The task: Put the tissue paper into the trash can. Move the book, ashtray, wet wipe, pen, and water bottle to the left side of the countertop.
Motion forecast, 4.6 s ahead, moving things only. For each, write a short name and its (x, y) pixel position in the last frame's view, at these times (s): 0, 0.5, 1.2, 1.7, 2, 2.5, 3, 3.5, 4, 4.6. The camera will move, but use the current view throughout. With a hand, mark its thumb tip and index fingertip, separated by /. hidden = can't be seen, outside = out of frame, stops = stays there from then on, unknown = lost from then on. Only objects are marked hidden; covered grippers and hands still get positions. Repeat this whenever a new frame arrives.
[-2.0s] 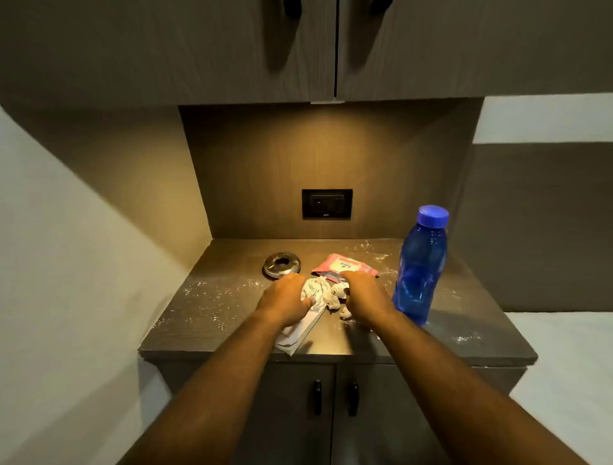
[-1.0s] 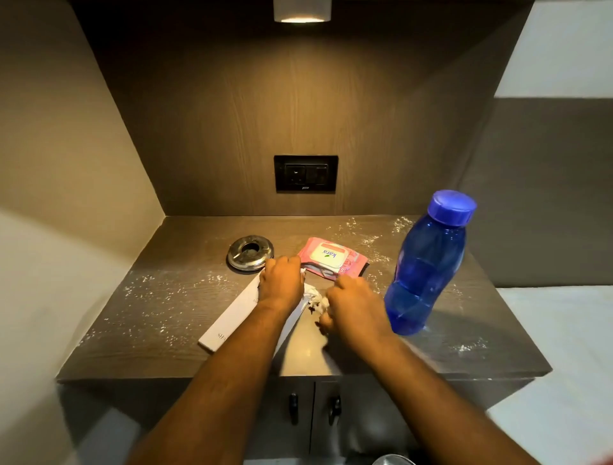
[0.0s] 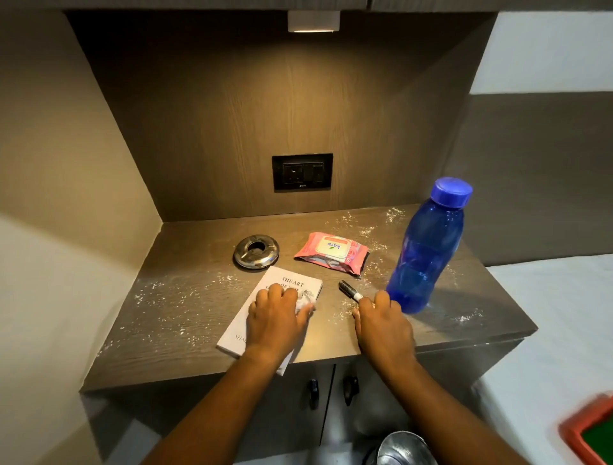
crumpled white tissue paper: (303, 298) (296, 278) outside outside outside hidden hidden hidden hidden hidden
crumpled white tissue paper: (356, 310) (392, 311) outside outside outside hidden hidden hidden hidden hidden
white paperback book: (271, 312) (271, 312) (271, 312) (271, 312) (271, 312) (271, 312) (271, 312) (274, 319) (274, 307) (154, 250)
left hand: (311, 303)/(294, 292) (293, 280)/(295, 287) (428, 450)/(430, 454) (412, 461)/outside (405, 452)/(402, 462) (415, 464)/outside (308, 419)/(301, 412) (228, 344)/(227, 331) (231, 314)/(237, 307) (153, 279)/(146, 264)
right hand: (353, 316)/(360, 305) (379, 292)/(379, 313) (477, 451)/outside outside outside (471, 451)/outside (358, 380)/(351, 413) (282, 338)/(299, 338) (294, 331)/(308, 297) (193, 269)/(186, 269)

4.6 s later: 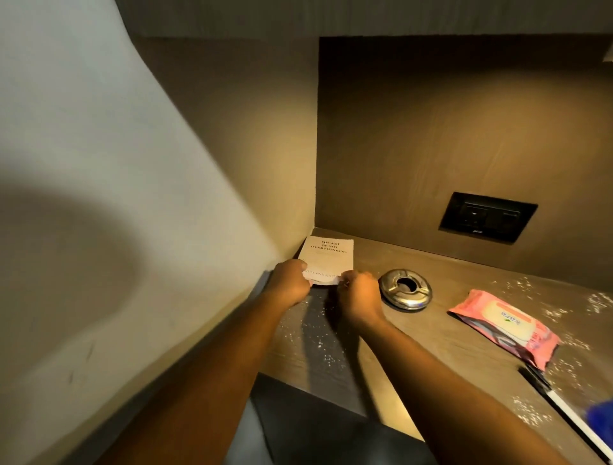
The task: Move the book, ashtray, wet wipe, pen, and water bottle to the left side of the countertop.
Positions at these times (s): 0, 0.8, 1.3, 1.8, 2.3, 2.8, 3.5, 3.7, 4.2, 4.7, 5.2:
white paperback book: (326, 260) (323, 236) (332, 244) stops
round steel ashtray: (405, 289) (397, 286) (382, 267) (323, 260) stops
pink wet wipe pack: (506, 326) (506, 326) (506, 326) (506, 326) (492, 316) (435, 269) (336, 237) (343, 240) (330, 238) stops
white pen with black cap: (567, 412) (567, 412) (567, 412) (567, 412) (567, 412) (567, 412) (567, 412) (567, 412) (560, 409) (443, 299) (359, 273)
left hand: (307, 282)/(302, 265) (335, 265)/(340, 261) (360, 258)/(369, 255) (306, 260)/(311, 254) (447, 300)/(450, 289) (415, 259)/(420, 251) (321, 250)/(325, 238) (337, 239)/(337, 230) (465, 317)/(469, 312) (438, 335)/(430, 314) (356, 287)/(359, 282)
right hand: (344, 286)/(336, 283) (397, 268)/(414, 265) (393, 267)/(392, 276) (343, 265)/(341, 263) (501, 316)/(534, 322) (449, 283)/(451, 272) (338, 252)/(335, 246) (371, 248)/(378, 245) (531, 372)/(530, 371) (437, 274)/(444, 281) (357, 268)/(362, 269)

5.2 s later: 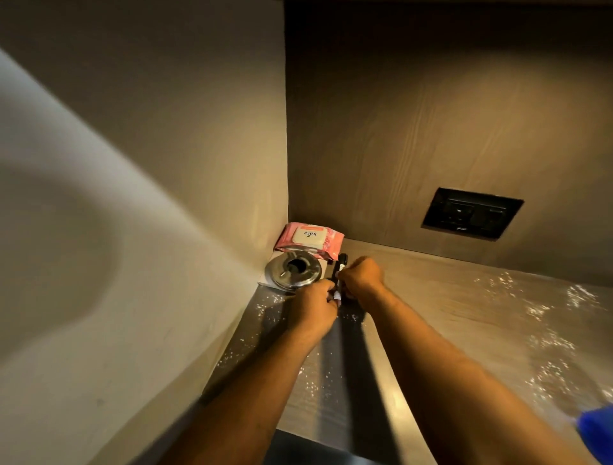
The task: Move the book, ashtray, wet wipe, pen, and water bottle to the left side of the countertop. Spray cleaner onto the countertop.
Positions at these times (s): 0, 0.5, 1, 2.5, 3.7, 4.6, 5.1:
blue water bottle: (598, 431) (598, 431) (598, 431) (370, 205) (378, 223) stops
left hand: (337, 298)/(340, 291) (336, 284)/(335, 283) outside/(611, 366) (367, 238)/(342, 221) outside outside unknown
right hand: (337, 274)/(342, 274) (373, 261)/(372, 264) outside (353, 195)/(383, 182) outside outside outside

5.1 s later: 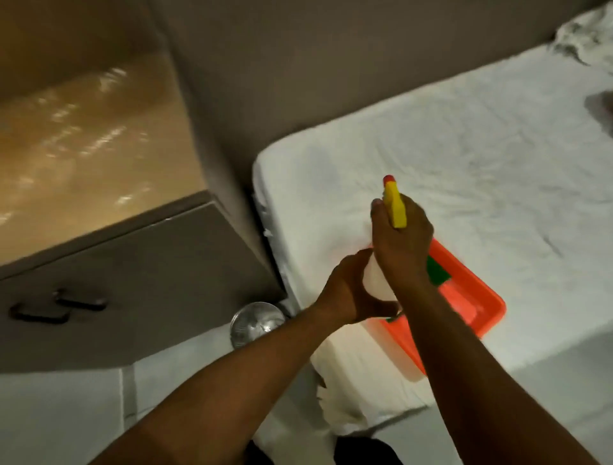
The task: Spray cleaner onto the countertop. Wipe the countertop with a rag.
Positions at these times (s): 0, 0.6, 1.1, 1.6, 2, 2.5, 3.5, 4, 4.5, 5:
spray bottle with yellow nozzle: (383, 264) (53, 326) (26, 300) outside (30, 297) (59, 289) (459, 298) (465, 309) (465, 309) hidden
green rag: (436, 271) (436, 271) (436, 271) (436, 271) (436, 271) (436, 271) (436, 271) (408, 276) (399, 275) (258, 243)
right hand: (379, 200)/(378, 216) outside outside outside outside outside (467, 280)/(471, 288) (418, 309)/(420, 317) (407, 283)/(408, 276) (245, 225)/(218, 217)

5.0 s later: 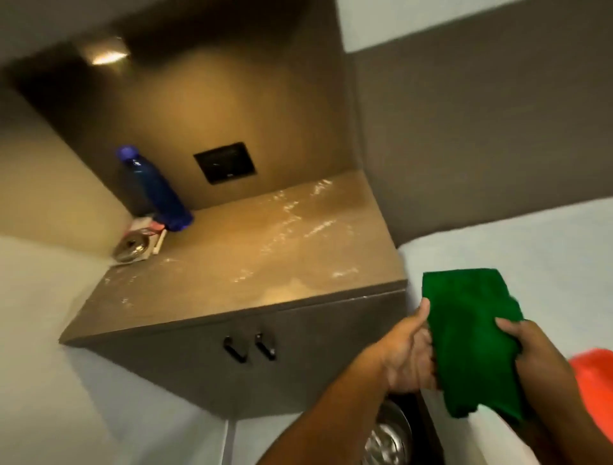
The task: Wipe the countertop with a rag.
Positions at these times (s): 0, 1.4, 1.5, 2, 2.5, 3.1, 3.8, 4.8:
green rag: (473, 340) (256, 284) (302, 282) (307, 237) (374, 247) (291, 214) (253, 221) (357, 191)
left hand: (426, 303)/(467, 338) (211, 248)/(209, 234) (226, 250)/(221, 235) (230, 254)/(226, 238) (230, 255)/(226, 240) (227, 253)/(225, 236) stops
right hand: (490, 324)/(463, 312) (222, 279)/(242, 252) (266, 270)/(290, 244) (277, 223)/(300, 208) (338, 228)/(362, 213) (266, 209)/(275, 195) (228, 220)/(236, 206) (327, 184)/(350, 170)

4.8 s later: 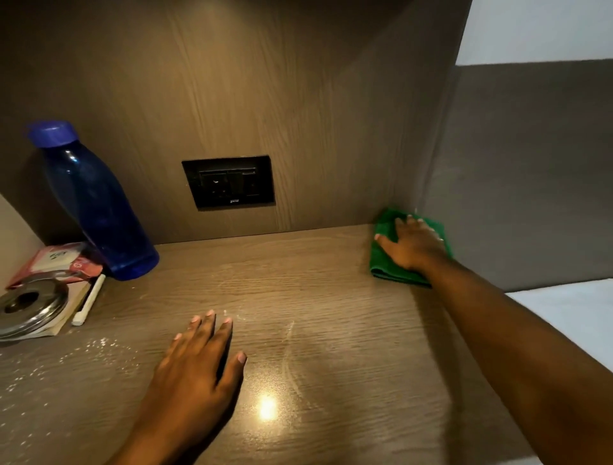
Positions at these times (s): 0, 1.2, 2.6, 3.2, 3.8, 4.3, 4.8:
green rag: (410, 248) (317, 303) (357, 392) (380, 376) (349, 377) outside outside
left hand: (237, 352)/(226, 306) (238, 350)/(226, 311) (239, 350)/(226, 313) (239, 349)/(226, 315) (393, 369)/(369, 323) (111, 458)/(112, 395) outside
right hand: (377, 235)/(402, 219) (286, 306)/(288, 271) (308, 400)/(315, 334) (335, 343)/(380, 316) (465, 351)/(479, 342) (303, 341)/(316, 330) (291, 332)/(312, 310)

